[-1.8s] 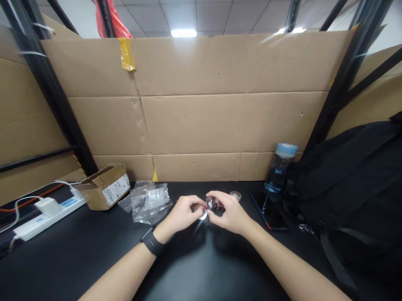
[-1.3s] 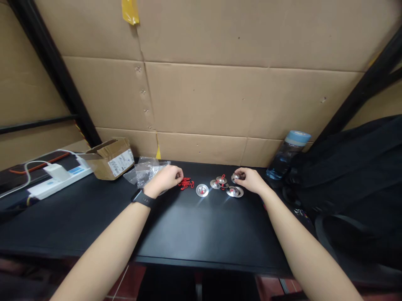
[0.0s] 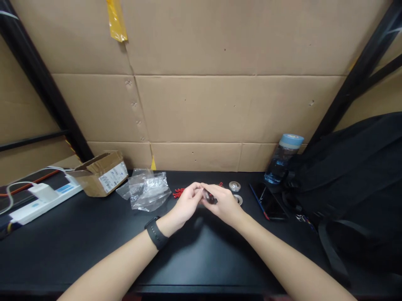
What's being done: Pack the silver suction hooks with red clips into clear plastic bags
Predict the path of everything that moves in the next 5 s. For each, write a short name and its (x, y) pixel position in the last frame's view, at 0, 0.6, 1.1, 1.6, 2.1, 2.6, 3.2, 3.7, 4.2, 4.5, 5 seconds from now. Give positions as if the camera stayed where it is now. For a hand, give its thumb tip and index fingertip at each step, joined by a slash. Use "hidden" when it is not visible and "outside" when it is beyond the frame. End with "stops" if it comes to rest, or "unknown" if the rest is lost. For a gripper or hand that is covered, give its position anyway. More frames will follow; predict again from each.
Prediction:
silver suction disc: (208, 196) (218, 186) (234, 184) hidden hidden hidden hidden hidden hidden hidden hidden
silver suction disc: (213, 194) (213, 194) (213, 194) (213, 194) (214, 195) (214, 198) (205, 194) (203, 193) (212, 188) (234, 182) (234, 186)
red clip: (202, 195) (204, 189) (184, 190) hidden hidden hidden hidden hidden hidden hidden hidden
red clip: hidden hidden hidden hidden hidden (216, 196) (210, 193) (207, 194) (197, 190) (181, 192) hidden
left hand: (206, 188)/(206, 191) (202, 185)/(199, 189) (179, 189)/(185, 190) (186, 193)/(193, 191) (196, 202)/(203, 199) (198, 203)/(204, 200) (202, 196)/(204, 195) (201, 195)/(199, 196) (190, 189)/(193, 191) (178, 188)/(179, 189) (178, 188)/(180, 189)
right hand: (202, 201)/(199, 185) (215, 192)/(212, 178) (232, 185)/(229, 179) (225, 187)/(220, 179) (217, 198)/(211, 197) (219, 196)/(215, 198) (205, 197)/(211, 196) (202, 204)/(203, 187) (213, 197)/(207, 181) (234, 184)/(230, 177) (236, 191)/(234, 185)

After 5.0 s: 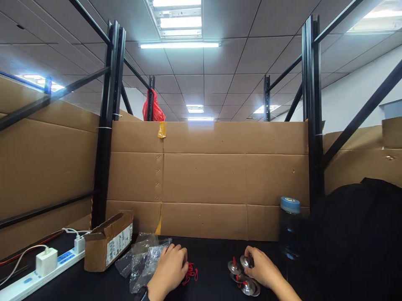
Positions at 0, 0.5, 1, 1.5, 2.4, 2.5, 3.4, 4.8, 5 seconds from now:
silver suction disc: (234, 268) (233, 269) (224, 264) (218, 268) (214, 273) (215, 272) hidden hidden hidden
silver suction disc: (237, 277) (237, 277) (237, 277) (237, 277) (237, 277) (237, 277) (237, 277) (214, 274) (215, 270)
red clip: (234, 261) (230, 263) (224, 266) (218, 269) (217, 274) (213, 273) (189, 265) hidden hidden
left hand: (184, 261)/(185, 264) (192, 265)/(194, 268) (202, 272)/(210, 267) (215, 277)/(215, 266) (211, 273)/(216, 272) unknown
right hand: (250, 270)/(246, 260) (231, 276)/(227, 273) (227, 263)/(225, 265) (215, 264)/(220, 265) (213, 289)/(210, 264) (217, 286)/(212, 262) (236, 281)/(229, 263) (214, 271)/(212, 271) (212, 277)/(212, 265)

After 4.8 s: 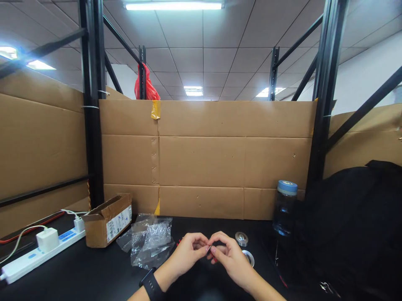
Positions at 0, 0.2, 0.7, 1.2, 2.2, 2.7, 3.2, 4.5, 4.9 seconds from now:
silver suction disc: (210, 249) (212, 245) (214, 243) (215, 237) (241, 238) hidden hidden hidden hidden
silver suction disc: hidden hidden hidden hidden (242, 260) (238, 261) (231, 263) (213, 250) (221, 239)
red clip: (209, 248) (211, 243) (212, 246) (210, 238) (194, 248) hidden hidden hidden hidden
red clip: hidden hidden hidden hidden (242, 260) (239, 258) (234, 260) (209, 244) (201, 242)
left hand: (213, 248)/(212, 248) (214, 247)/(211, 245) (212, 239)/(212, 247) (210, 238)/(211, 244) (193, 245)/(197, 243) (202, 251)/(208, 251) (204, 255)/(210, 257) (208, 243)/(206, 246) (196, 239)/(198, 239)
right hand: (211, 248)/(209, 247) (209, 252)/(209, 242) (208, 250)/(211, 238) (214, 242)/(216, 232) (237, 250)/(235, 239) (248, 280)/(238, 263) (239, 275)/(232, 264) (217, 265)/(207, 246) (221, 251)/(215, 234)

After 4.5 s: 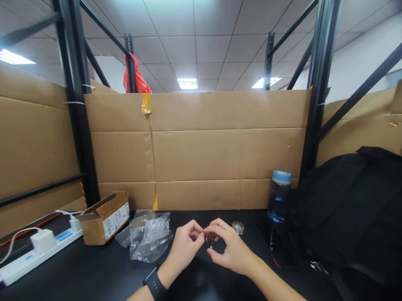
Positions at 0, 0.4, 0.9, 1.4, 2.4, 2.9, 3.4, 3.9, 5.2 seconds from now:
silver suction disc: (209, 240) (217, 229) (236, 227) (236, 228) (237, 228) hidden hidden hidden hidden
silver suction disc: (232, 254) (232, 254) (232, 254) (232, 254) (232, 254) (233, 251) (211, 237) (207, 233) (211, 234)
red clip: (205, 235) (198, 233) (191, 238) (191, 239) hidden hidden hidden hidden hidden
red clip: hidden hidden (232, 254) (232, 254) (232, 254) (232, 252) (214, 245) (213, 238) (206, 237)
left hand: (204, 233)/(203, 236) (193, 231)/(195, 230) (187, 236)/(189, 240) (188, 237)/(191, 241) (191, 238)/(194, 241) (192, 238)/(195, 240) (206, 241)/(213, 244) (206, 236)/(209, 235) (203, 233)/(198, 246)
right hand: (213, 253)/(204, 236) (217, 240)/(211, 225) (236, 231)/(234, 227) (237, 230)/(236, 227) (236, 233)/(234, 228) (241, 264)/(233, 248) (214, 240)/(215, 245) (211, 234)/(210, 230) (209, 242)/(209, 227)

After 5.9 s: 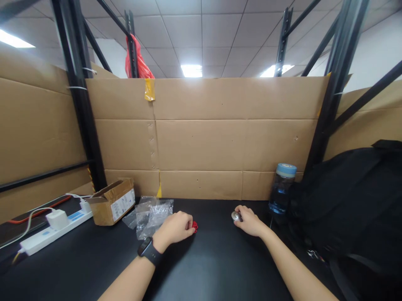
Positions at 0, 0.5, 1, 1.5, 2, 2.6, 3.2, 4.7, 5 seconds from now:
left hand: (192, 229)/(188, 232) (201, 238)/(204, 219) (196, 229)/(203, 224) (198, 233)/(202, 215) (190, 238)/(191, 209) (207, 270)/(216, 244) (206, 268)/(215, 244) (206, 264)/(216, 244) (206, 264)/(216, 244)
right hand: (237, 223)/(235, 214) (234, 221)/(231, 214) (235, 220)/(232, 215) (235, 222)/(230, 213) (236, 225)/(231, 212) (227, 276)/(214, 235) (227, 243)/(218, 225) (238, 223)/(234, 211) (237, 224)/(234, 214)

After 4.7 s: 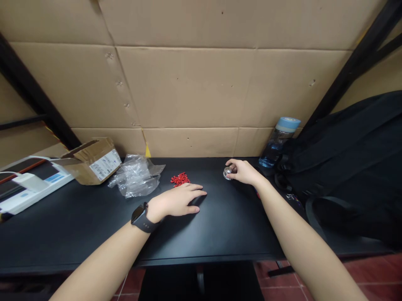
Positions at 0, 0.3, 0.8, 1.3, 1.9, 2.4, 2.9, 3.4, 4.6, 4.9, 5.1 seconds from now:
silver suction disc: hidden hidden hidden hidden hidden hidden (228, 173) (229, 174) (216, 166) (202, 173) (201, 175)
red clip: hidden hidden hidden hidden hidden hidden hidden hidden (183, 166) (200, 173) (199, 175)
left hand: (198, 210)/(208, 194) (198, 210)/(208, 194) (198, 210)/(207, 194) (196, 198)/(203, 186) (185, 194)/(178, 171) (185, 193)/(181, 170) (187, 180)/(187, 175) (181, 174)/(181, 175) (183, 164)/(183, 164) (198, 172)/(198, 175) (199, 174)/(200, 177)
right hand: (229, 177)/(226, 167) (228, 178)/(226, 169) (226, 179)/(224, 168) (223, 180)/(220, 168) (207, 204)/(203, 183) (208, 202)/(203, 183) (228, 177)/(225, 169) (228, 177)/(226, 169) (216, 173)/(215, 161) (202, 183)/(204, 166) (200, 184)/(204, 168)

